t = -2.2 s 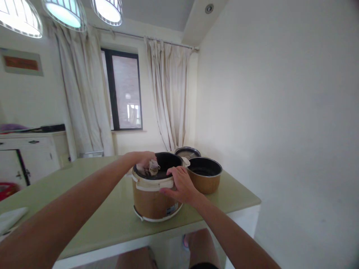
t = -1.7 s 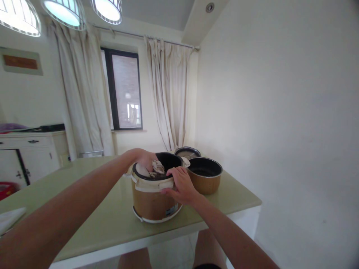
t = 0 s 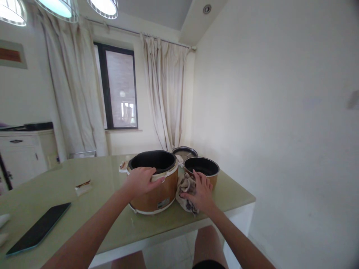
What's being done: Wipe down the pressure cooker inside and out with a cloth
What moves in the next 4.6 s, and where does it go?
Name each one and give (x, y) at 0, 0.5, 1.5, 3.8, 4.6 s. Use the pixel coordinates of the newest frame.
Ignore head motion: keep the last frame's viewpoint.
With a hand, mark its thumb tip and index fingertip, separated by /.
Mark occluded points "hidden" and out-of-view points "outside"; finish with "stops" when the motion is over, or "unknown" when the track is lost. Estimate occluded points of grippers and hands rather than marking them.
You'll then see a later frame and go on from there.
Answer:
gold inner pot with black lining: (202, 172) (203, 173) (150, 155) (151, 159) (151, 159)
white and steel pressure cooker lid: (185, 153) (185, 153) (185, 153) (186, 131) (170, 131)
left hand: (163, 177)/(153, 178) (164, 177)/(153, 178) (122, 139)/(128, 139) (128, 173)/(136, 165) (158, 187)/(159, 168)
right hand: (184, 190)/(193, 170) (199, 170)/(205, 175) (150, 155)/(158, 154) (201, 136)/(201, 140) (188, 136)/(190, 135)

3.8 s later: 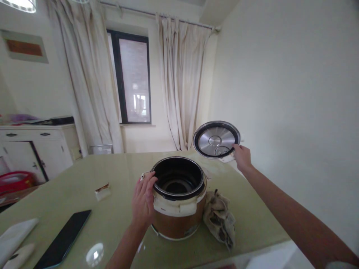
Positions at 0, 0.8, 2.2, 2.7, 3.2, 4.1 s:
white and steel pressure cooker lid: (217, 140) (202, 144) (178, 178) stops
left hand: (150, 192)/(158, 180) (186, 215)/(187, 190) (139, 191)/(141, 181) unknown
right hand: (233, 144)/(233, 150) (221, 148)/(222, 145) (187, 196)/(187, 178) (190, 203)/(183, 180) (173, 168)/(170, 157) (169, 160)/(177, 154)

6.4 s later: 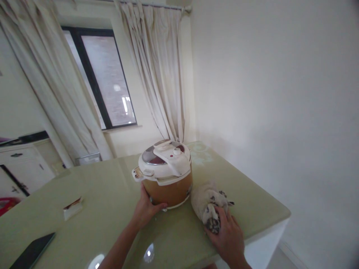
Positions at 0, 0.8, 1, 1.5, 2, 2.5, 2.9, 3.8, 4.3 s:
gold and white pressure cooker body: (168, 191) (191, 164) (191, 164) (191, 164) (191, 164) (191, 164) (191, 164) (191, 164) (193, 163)
beige patterned cloth: (209, 205) (207, 203) (191, 200) (179, 194) (178, 194) (185, 193) (191, 193) (197, 190) (199, 188)
white and steel pressure cooker lid: (164, 158) (189, 142) stops
left hand: (164, 202)/(144, 180) (171, 184)/(165, 174) (157, 189)/(158, 184) (162, 197)/(159, 208) (163, 199)/(157, 210) (162, 200)/(157, 211) (163, 199)/(157, 210) (169, 176)/(172, 183) (181, 149)/(182, 156)
right hand: (211, 224)/(213, 209) (212, 227)/(211, 205) (198, 222)/(195, 200) (192, 203)/(190, 188) (191, 202)/(191, 186) (199, 198)/(198, 186) (209, 198)/(205, 184) (196, 196)/(192, 189) (202, 197)/(196, 189)

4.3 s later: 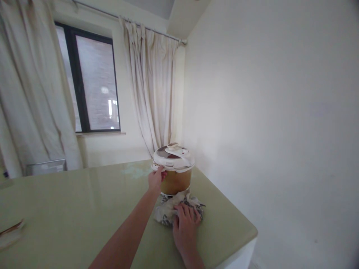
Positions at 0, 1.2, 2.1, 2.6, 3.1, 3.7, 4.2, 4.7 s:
gold and white pressure cooker body: (174, 179) hidden (116, 248) (119, 245) (119, 243) stops
beige patterned cloth: (177, 208) (192, 208) (161, 181) (154, 171) (145, 184) (90, 193) (146, 171) (154, 168)
white and steel pressure cooker lid: (174, 157) hidden (123, 194) (126, 191) (124, 190) (125, 192) (127, 188) (128, 187)
right hand: (180, 218)/(174, 209) (188, 211)/(189, 202) (158, 188)/(163, 173) (148, 167)/(146, 162) (141, 182)/(140, 173) (94, 196)/(92, 192) (138, 171)/(143, 169) (147, 169)/(149, 164)

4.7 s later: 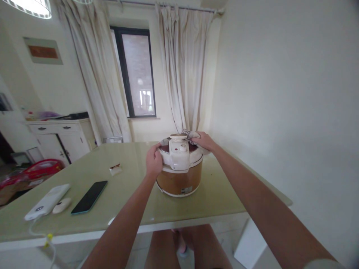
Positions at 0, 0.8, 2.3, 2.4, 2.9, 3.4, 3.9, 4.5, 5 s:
beige patterned cloth: (196, 140) (200, 144) (203, 149) (202, 146) (197, 143) (198, 160) (177, 162) (174, 160) (183, 146)
right hand: (191, 140)/(191, 138) (197, 137)/(199, 141) (194, 137)/(195, 141) (196, 138)/(198, 143) (193, 138)/(196, 141) (195, 162)/(198, 154) (160, 181)/(164, 170) (160, 166)/(164, 160) (178, 138)/(183, 140)

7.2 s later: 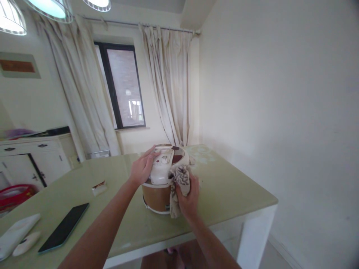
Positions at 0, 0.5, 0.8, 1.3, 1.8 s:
beige patterned cloth: hidden (193, 156) (185, 158) (188, 152) (183, 160)

